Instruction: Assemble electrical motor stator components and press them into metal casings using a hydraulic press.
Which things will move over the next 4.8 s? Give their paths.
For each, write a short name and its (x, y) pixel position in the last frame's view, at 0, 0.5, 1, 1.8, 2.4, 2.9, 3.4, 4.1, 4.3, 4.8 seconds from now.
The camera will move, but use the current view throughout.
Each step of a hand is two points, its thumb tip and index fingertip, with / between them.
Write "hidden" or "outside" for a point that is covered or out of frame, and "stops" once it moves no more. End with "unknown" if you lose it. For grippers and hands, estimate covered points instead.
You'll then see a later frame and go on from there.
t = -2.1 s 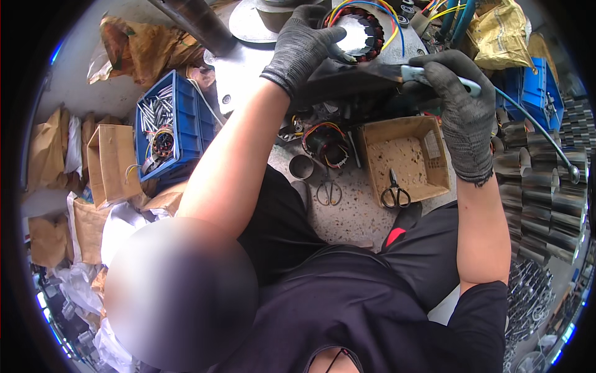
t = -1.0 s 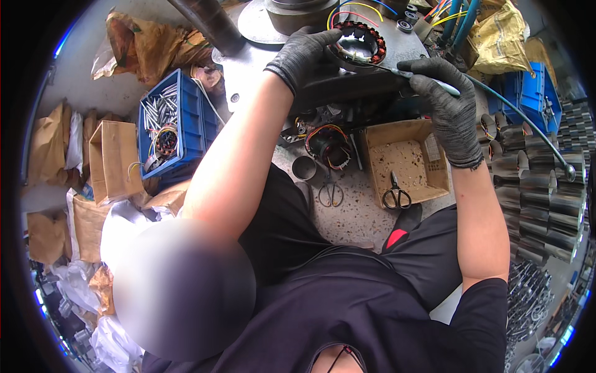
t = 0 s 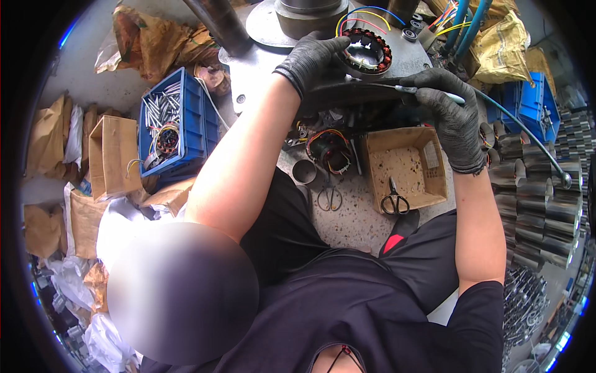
ring stator with colored wires: (365, 52) (366, 51) (366, 52) (372, 50) (371, 50) (425, 73) (452, 81) (432, 74) (426, 68) (397, 57)
knife with light blue handle: (406, 89) (387, 104) (475, 75) (477, 91) (458, 82) (472, 110) (484, 130) (481, 121) (477, 104) (433, 65)
left hand: (351, 39)/(341, 42) (353, 39)/(342, 43) (350, 40)/(344, 42) (354, 52)/(349, 22) (351, 57)/(352, 23) (398, 74)/(400, 60) (427, 95)/(410, 49) (408, 77)/(401, 50) (397, 65)/(399, 57) (356, 36)/(364, 57)
right hand: (419, 93)/(412, 84) (393, 108)/(389, 101) (487, 76)/(482, 70) (500, 94)/(489, 86) (465, 86)/(461, 79) (456, 105)/(468, 74) (462, 119)/(476, 89) (460, 108)/(478, 77) (455, 98)/(481, 63) (416, 63)/(421, 37)

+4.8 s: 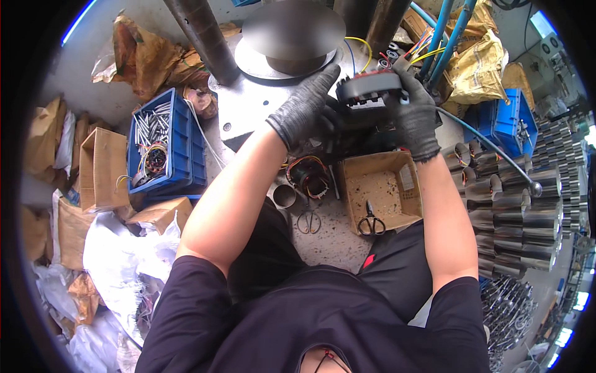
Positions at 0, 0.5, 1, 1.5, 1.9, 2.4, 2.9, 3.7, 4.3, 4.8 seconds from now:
ring stator with colored wires: (370, 89) (352, 85) (351, 86) (346, 81) (347, 84) (352, 96) (347, 89) (347, 81) (347, 79) (343, 77)
knife with light blue handle: (403, 95) (388, 96) (413, 111) (382, 98) (374, 122) (364, 148) (355, 171) (386, 116) (409, 112) (411, 103)
left hand: (332, 70)/(340, 90) (333, 96)/(327, 53) (339, 102)/(333, 64) (339, 106)/(331, 69) (356, 104)/(351, 71) (365, 83)/(375, 87) (348, 105)/(342, 63) (330, 91)/(327, 59) (331, 86)/(330, 57) (330, 80)/(326, 51)
right hand: (387, 93)/(393, 69) (367, 92)/(379, 75) (411, 111)/(408, 101) (383, 94)/(385, 91) (373, 84)/(378, 82) (375, 73)/(380, 80) (354, 189)/(344, 183) (396, 110)/(394, 105) (403, 117)/(405, 103) (420, 107)/(416, 97)

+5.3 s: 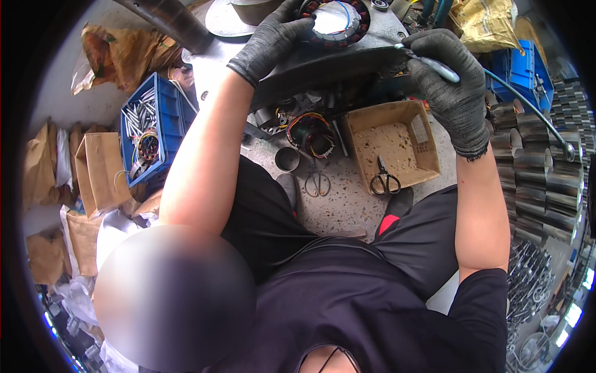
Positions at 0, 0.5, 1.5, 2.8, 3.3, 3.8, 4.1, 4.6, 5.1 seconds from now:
ring stator with colored wires: (333, 20) (355, 27) stops
knife with light blue handle: (406, 51) (404, 52) (407, 45) (393, 52) (402, 40) (408, 39) (407, 39) (404, 37) (387, 23)
left hand: (316, 23)/outside outside outside (352, 1)/outside (358, 4)/outside (355, 3)/outside (354, 4)/outside (348, 3)/outside (353, 14)/outside
right hand: (412, 62)/(410, 45) (413, 63)/(412, 45) (420, 48)/(409, 37) (408, 45)/(398, 43) (411, 39)/(403, 34) (424, 36)/(413, 34) (424, 36)/(412, 32) (419, 32)/(408, 33) (392, 15)/(389, 16)

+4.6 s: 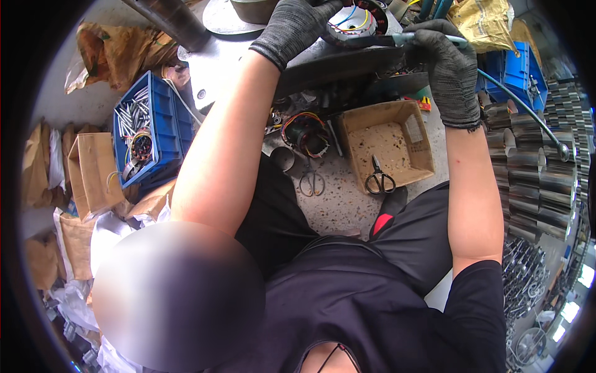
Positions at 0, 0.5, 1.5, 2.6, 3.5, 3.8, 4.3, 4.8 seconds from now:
ring stator with colored wires: (354, 21) (355, 25) (356, 26) (356, 28) (342, 23) (338, 20) (339, 18) (333, 17)
knife with light blue handle: (402, 38) (385, 24) (386, 27) (393, 41) (406, 52) (420, 39) (418, 39) (398, 34)
left hand: (347, 4)/outside (352, 15)/outside (355, 19)/(356, 1) (347, 21)/(349, 0) (317, 16)/outside (306, 27)/outside (305, 22)/outside outside
right hand: (418, 34)/(407, 34) (391, 17)/(388, 18) (390, 24)/(390, 20) (400, 46)/(393, 35) (423, 44)/(413, 43) (441, 40)/(433, 31) (429, 47)/(425, 36) (400, 38)/(402, 31)

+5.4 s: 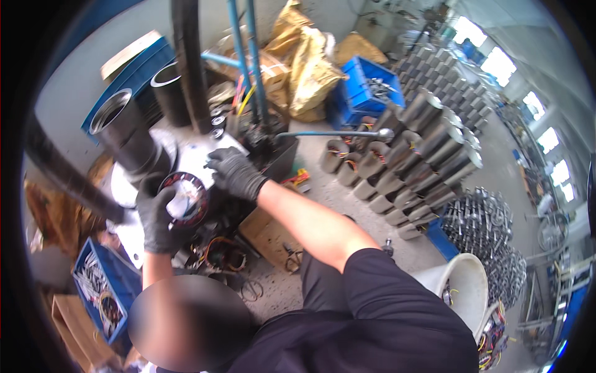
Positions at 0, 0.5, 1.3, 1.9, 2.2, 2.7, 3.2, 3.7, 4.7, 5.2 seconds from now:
ring stator with colored wires: (183, 200) (221, 181) (260, 173) (254, 183) (257, 181) (261, 173) (261, 175) (182, 129) (113, 99) (114, 97)
left hand: (170, 190)/(163, 177) (227, 194)/(206, 170) (231, 186)/(238, 174) (233, 187)/(225, 172) (248, 193)/(234, 187) (244, 189)/(226, 170) (277, 210)/(261, 180) (194, 171)/(180, 148) (116, 119)/(109, 101) (121, 117)/(114, 98)
right hand: (215, 176)/(211, 165) (228, 173)/(225, 163) (285, 140)/(253, 147) (273, 152)/(245, 158) (281, 154)/(244, 155) (288, 142)/(258, 145) (286, 144)/(254, 146) (258, 126)/(237, 128) (244, 142)/(227, 147) (243, 148)/(226, 151)

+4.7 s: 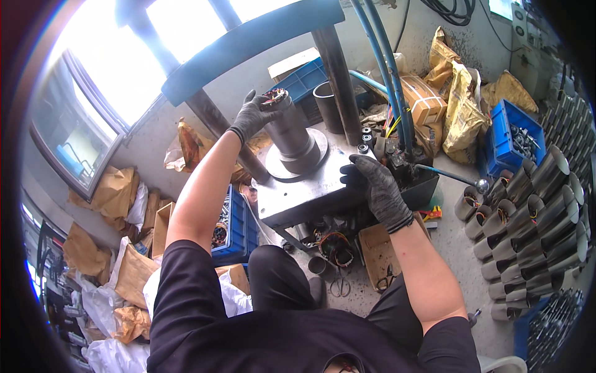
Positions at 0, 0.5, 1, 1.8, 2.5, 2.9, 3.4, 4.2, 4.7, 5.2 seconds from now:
left hand: (275, 115)/(270, 100) (279, 115)/(275, 100) (279, 113)/(272, 94) (257, 105)/(247, 94) (237, 372)/(243, 372) outside outside outside outside outside
right hand: (362, 161)/(350, 161) (358, 165)/(349, 164) (355, 169)/(348, 166) (378, 198)/(375, 182) (424, 228)/(425, 228) (414, 200)/(418, 201) (417, 200)/(422, 203) (410, 200)/(414, 202) (413, 199)/(416, 201) (406, 202)/(407, 199)

